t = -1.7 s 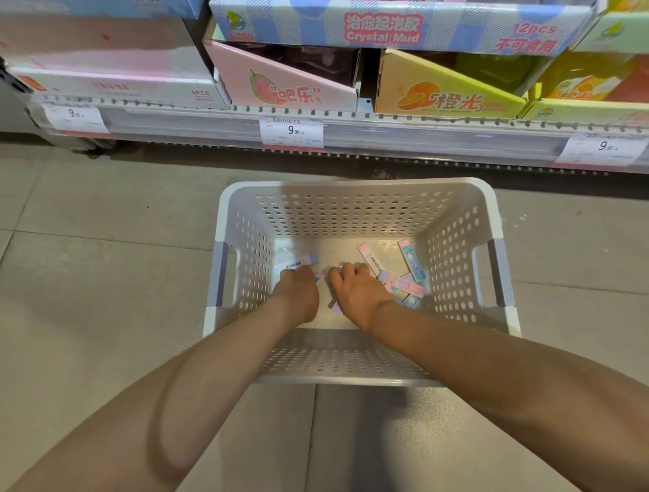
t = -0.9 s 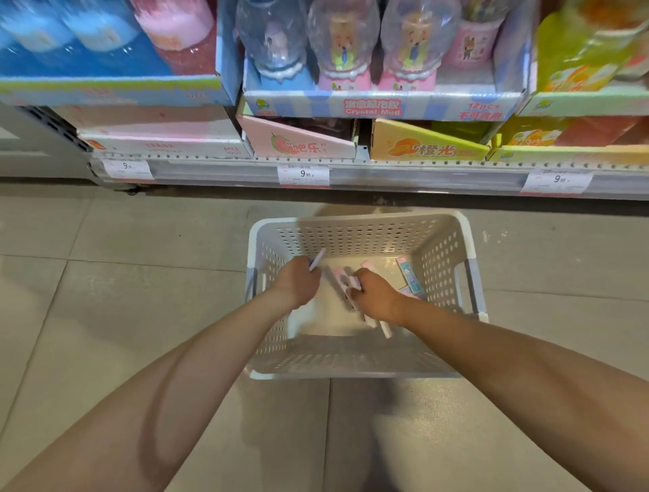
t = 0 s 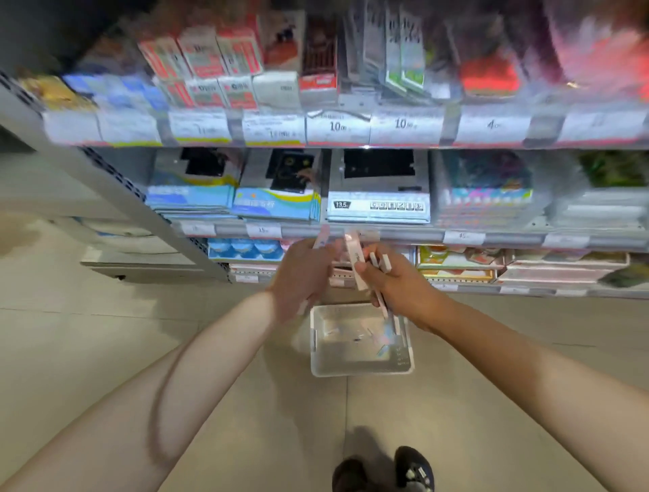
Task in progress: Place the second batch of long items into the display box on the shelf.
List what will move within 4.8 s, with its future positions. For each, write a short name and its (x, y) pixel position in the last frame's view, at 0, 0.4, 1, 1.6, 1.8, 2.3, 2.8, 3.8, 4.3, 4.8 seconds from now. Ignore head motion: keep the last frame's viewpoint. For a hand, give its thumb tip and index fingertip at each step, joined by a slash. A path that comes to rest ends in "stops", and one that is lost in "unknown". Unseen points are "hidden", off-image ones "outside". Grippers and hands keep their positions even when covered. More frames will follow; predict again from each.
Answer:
blue long eraser with pink tip: (356, 260) outside hidden hidden hidden hidden hidden hidden hidden hidden
blue long eraser with pink tip: (321, 239) outside hidden hidden hidden hidden hidden hidden hidden hidden
left hand: (342, 243)/(336, 260) outside unknown
right hand: (356, 259)/(357, 264) outside unknown

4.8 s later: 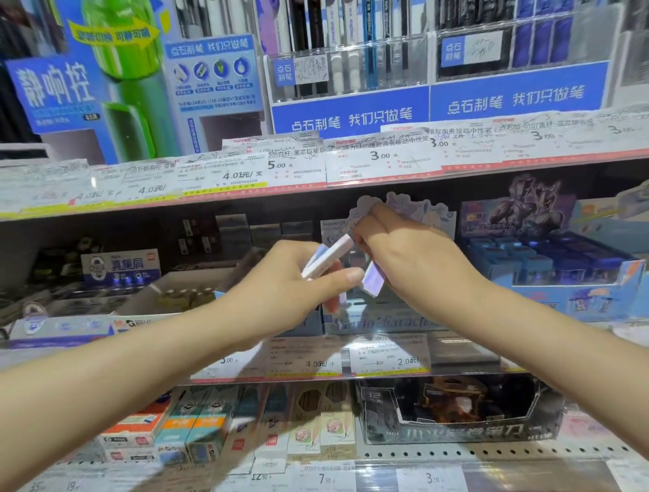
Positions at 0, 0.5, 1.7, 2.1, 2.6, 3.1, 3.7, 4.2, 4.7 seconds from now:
purple long eraser with teal tip: (373, 277) (350, 263) (358, 272) (359, 276) (358, 276) hidden hidden hidden hidden
purple long eraser with teal tip: hidden hidden hidden hidden (407, 271) (372, 290) (346, 256) (364, 262) (359, 277)
pink long eraser: hidden hidden hidden hidden (423, 304) (425, 297) (426, 289) (394, 232) (385, 254)
blue long eraser with pink tip: (329, 257) (318, 256) (310, 272) (310, 274) (320, 263) (335, 251) (322, 257) (320, 263) (309, 281)
left hand: (365, 275)/(349, 294) (349, 286)/(336, 296) (298, 277)/(333, 277) (298, 277)/(325, 291) (318, 272)/(322, 287) (380, 278)/(359, 285) (357, 288)/(337, 289) (307, 273)/(316, 277) (290, 286)/(352, 280)
right hand: (395, 260)/(371, 242) (387, 229)/(373, 235) (350, 261)/(350, 251) (361, 259)/(349, 258) (366, 237)/(351, 239) (358, 219)/(343, 207) (372, 206)/(363, 212) (358, 246)/(357, 223) (352, 270)/(350, 252)

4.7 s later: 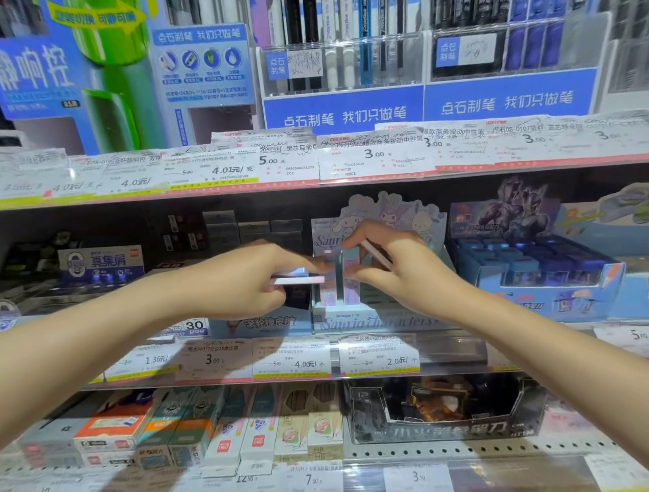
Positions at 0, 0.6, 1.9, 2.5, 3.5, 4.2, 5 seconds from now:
pink long eraser: (376, 254) (394, 255) (359, 276) (385, 245) (370, 256) (369, 266) hidden
purple long eraser with teal tip: hidden (427, 300) hidden hidden hidden hidden (379, 248)
blue long eraser with pink tip: (299, 280) (308, 265) (308, 233) (325, 257) (318, 273) (321, 271) (344, 248)
left hand: (280, 285)/(343, 280) (297, 274)/(314, 279) (331, 265)/(326, 267) (307, 265)/(337, 268) (303, 278)/(365, 264) (308, 275)/(362, 259) (386, 284)/(371, 281)
right hand: (343, 270)/(341, 251) (368, 237)/(352, 241) (392, 215)/(378, 230) (382, 237)/(365, 215) (372, 245)/(361, 237) (385, 221)/(361, 228) (384, 202)/(359, 197)

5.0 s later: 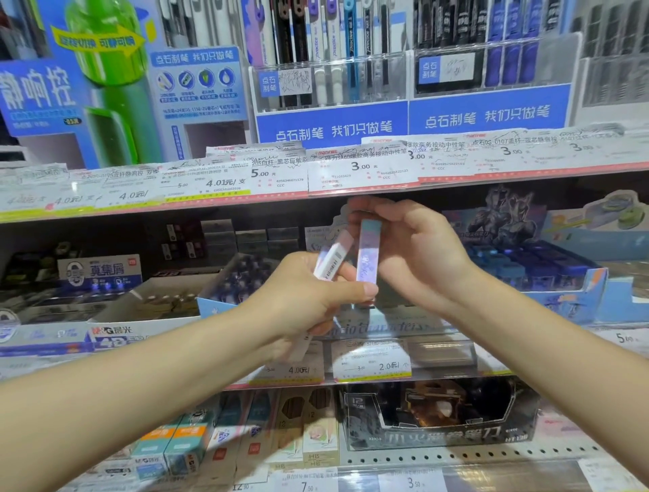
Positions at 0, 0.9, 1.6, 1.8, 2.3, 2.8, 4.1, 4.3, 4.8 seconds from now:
purple long eraser with teal tip: (368, 256) (362, 263) (363, 275) (362, 277) (362, 278) (362, 281) hidden hidden hidden
blue long eraser with pink tip: (334, 256) (314, 288) (312, 289) (311, 286) (320, 267) (346, 259) (362, 269) (362, 267) (364, 276)
pink long eraser with purple tip: hidden hidden (307, 281) (307, 278) (311, 259) (274, 276) (307, 285) (305, 283) (304, 278)
left hand: (375, 290)/(360, 288) (295, 288)/(350, 271) (295, 285)/(357, 261) (293, 285)/(353, 262) (313, 291)/(316, 295) (327, 250)/(325, 291) (285, 286)/(345, 273) (282, 284)/(345, 274) (284, 282)/(353, 278)
right hand: (372, 212)/(348, 207) (361, 266)/(356, 236) (394, 262)/(362, 256) (393, 266)/(357, 261) (324, 269)/(320, 254) (366, 256)/(365, 248) (365, 258)/(360, 244) (363, 258)/(359, 244) (367, 272)/(362, 260)

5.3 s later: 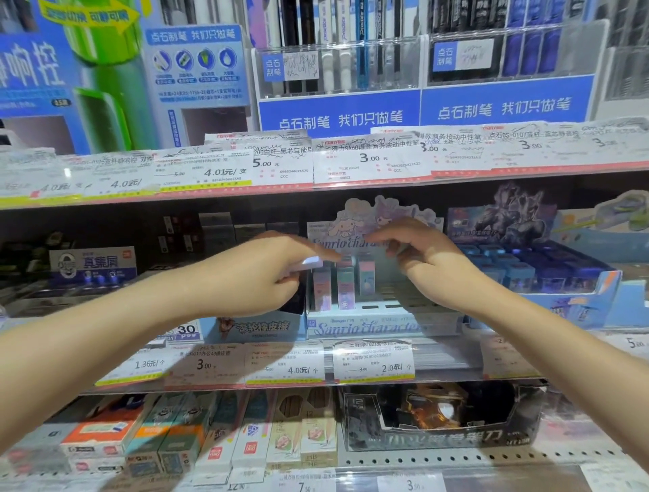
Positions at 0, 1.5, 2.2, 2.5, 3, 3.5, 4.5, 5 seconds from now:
pink long eraser with purple tip: (307, 263) (371, 271) (368, 283) (368, 284) (368, 284) (368, 284) hidden hidden
blue long eraser with white back: hidden hidden hidden hidden (300, 289) (357, 248) (369, 276) (369, 285)
left hand: (293, 271)/(354, 261) (292, 277)/(357, 248) (289, 270)/(354, 260) (302, 255)/(344, 240) (304, 223)/(311, 224) (334, 254)/(330, 232) (306, 316)/(357, 268) (305, 309)/(358, 271)
right hand: (408, 259)/(360, 244) (372, 242)/(359, 236) (362, 268)/(348, 267) (396, 267)/(343, 253) (295, 327)/(302, 290) (364, 250)/(371, 247) (365, 282)/(365, 249) (377, 278)/(362, 260)

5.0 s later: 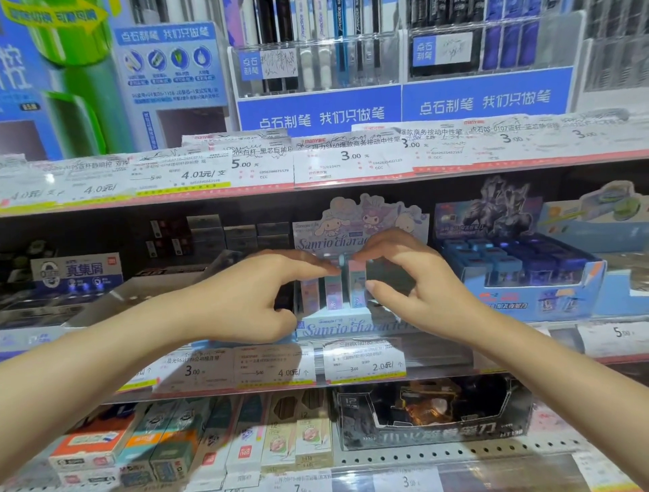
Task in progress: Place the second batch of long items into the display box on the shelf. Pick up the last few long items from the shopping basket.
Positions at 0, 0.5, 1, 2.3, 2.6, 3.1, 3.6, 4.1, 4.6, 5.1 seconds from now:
left hand: (292, 311)/(346, 270) (293, 303)/(351, 270) (333, 286)/(343, 269) outside outside outside outside outside outside outside
right hand: (365, 277)/(350, 259) (384, 284)/(347, 274) (400, 276)/(384, 247) outside outside outside outside outside outside outside

